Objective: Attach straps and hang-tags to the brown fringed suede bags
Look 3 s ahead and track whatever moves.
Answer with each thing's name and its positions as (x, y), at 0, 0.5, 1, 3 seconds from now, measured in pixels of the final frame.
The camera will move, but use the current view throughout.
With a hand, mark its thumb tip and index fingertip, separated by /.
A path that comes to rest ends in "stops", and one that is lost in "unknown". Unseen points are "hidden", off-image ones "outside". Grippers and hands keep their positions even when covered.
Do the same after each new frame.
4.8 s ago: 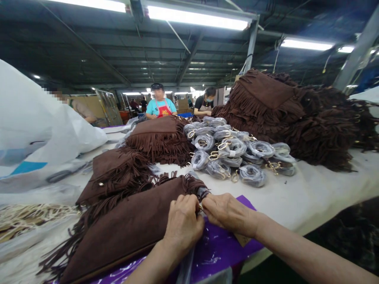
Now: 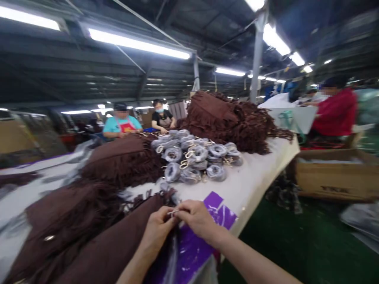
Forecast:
brown fringed suede bag: (115, 245) (90, 274) (85, 280) (94, 276)
right hand: (169, 214)/(169, 220) (166, 211)/(169, 209) (166, 216)/(168, 210) (175, 228)/(182, 241)

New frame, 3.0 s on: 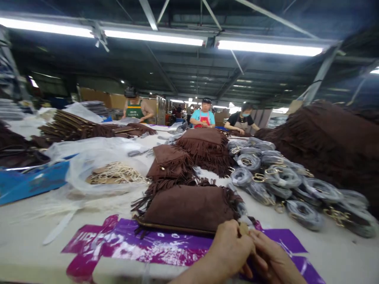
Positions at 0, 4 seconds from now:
brown fringed suede bag: (188, 208) (199, 173)
left hand: (254, 244)/(252, 242) (193, 163)/(198, 166)
right hand: (253, 230)/(251, 247) (244, 196)/(240, 180)

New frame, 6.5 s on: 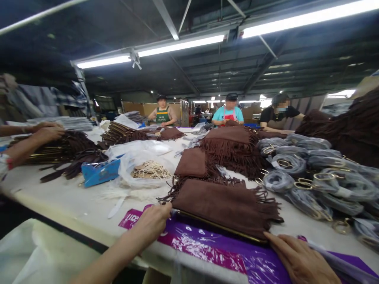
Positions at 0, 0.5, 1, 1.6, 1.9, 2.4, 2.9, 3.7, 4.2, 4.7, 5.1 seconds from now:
brown fringed suede bag: (222, 207) (212, 198) (212, 198) (212, 198) (212, 198) (212, 204) (209, 197) (208, 199) (212, 191) (219, 201) (216, 207)
thin clear tag fastener: hidden hidden hidden (126, 194) (175, 186) hidden hidden hidden hidden hidden hidden
left hand: (161, 215)/(167, 218) (145, 195)/(146, 200) (107, 200)/(115, 197) (104, 202)/(113, 196) unknown

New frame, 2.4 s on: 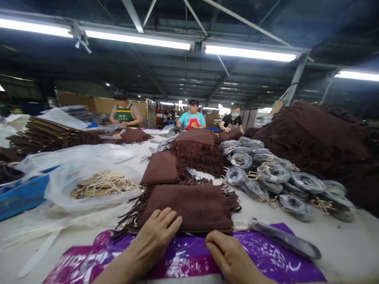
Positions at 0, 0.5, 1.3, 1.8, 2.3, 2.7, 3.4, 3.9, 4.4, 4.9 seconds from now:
brown fringed suede bag: (187, 207) (184, 201) (182, 204) (186, 194) (194, 203) (191, 210) stops
left hand: (172, 228)/(182, 223) (179, 204)/(180, 208) (203, 217)/(207, 217) (195, 205)/(206, 180) (196, 205)/(206, 196) (213, 249)/(212, 250) (213, 207)/(212, 206) (213, 223)/(222, 214) (219, 222)/(224, 215) (216, 214)/(220, 213)
right hand: (211, 241)/(209, 250) (201, 217)/(197, 220) (223, 213)/(218, 217) (221, 215)/(212, 207) (226, 229)/(222, 238) (228, 242)/(226, 253) (227, 243)/(225, 253) (235, 217)/(227, 215) (236, 216)/(229, 215) (237, 220)/(230, 221)

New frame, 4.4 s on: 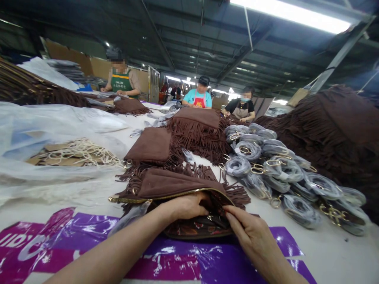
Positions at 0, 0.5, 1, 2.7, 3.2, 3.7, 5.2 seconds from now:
brown fringed suede bag: (181, 196) (181, 197) (182, 197) hidden hidden (194, 190) (189, 196)
coiled plastic-wrapped strap with gold clasps: (238, 166) (238, 166) (238, 166) (238, 166) (241, 164) (199, 161) (161, 196)
left hand: (207, 216)/(214, 208) (205, 206)/(210, 205) (203, 208)/(215, 209) (214, 192)/(206, 195) (236, 163)/(233, 165) (196, 163)/(205, 149) (168, 186)/(171, 183)
right hand: (230, 214)/(221, 210) (231, 220)/(221, 218) (227, 222)/(219, 217) unknown

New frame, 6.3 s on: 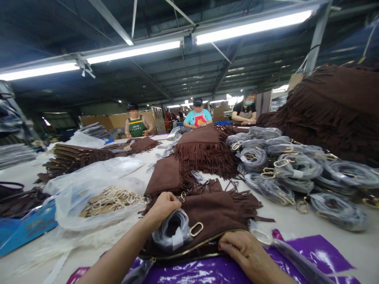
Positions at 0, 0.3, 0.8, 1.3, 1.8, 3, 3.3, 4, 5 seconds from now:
coiled plastic-wrapped strap with gold clasps: (171, 229) (170, 227) (173, 229) (172, 229) (173, 228) (173, 231) (173, 228) (180, 222) (180, 222)
thin clear tag fastener: hidden hidden hidden (214, 232) (212, 227) (214, 231) (215, 227) (224, 229) hidden
left hand: (180, 204)/(178, 206) (191, 218)/(192, 219) (201, 230)/(206, 227) (200, 234)/(205, 230) (198, 226)/(202, 225) (209, 217)/(211, 226) (211, 216)/(213, 223) (220, 233)/(224, 240) (235, 235)/(243, 245)
right hand: (220, 244)/(226, 259) (221, 243)/(224, 258) (217, 234)/(218, 246) (217, 232)/(219, 245) (217, 233)/(217, 244) (221, 237)/(216, 247) (226, 239)/(217, 236) (233, 231)/(229, 226) (233, 220)/(230, 209)

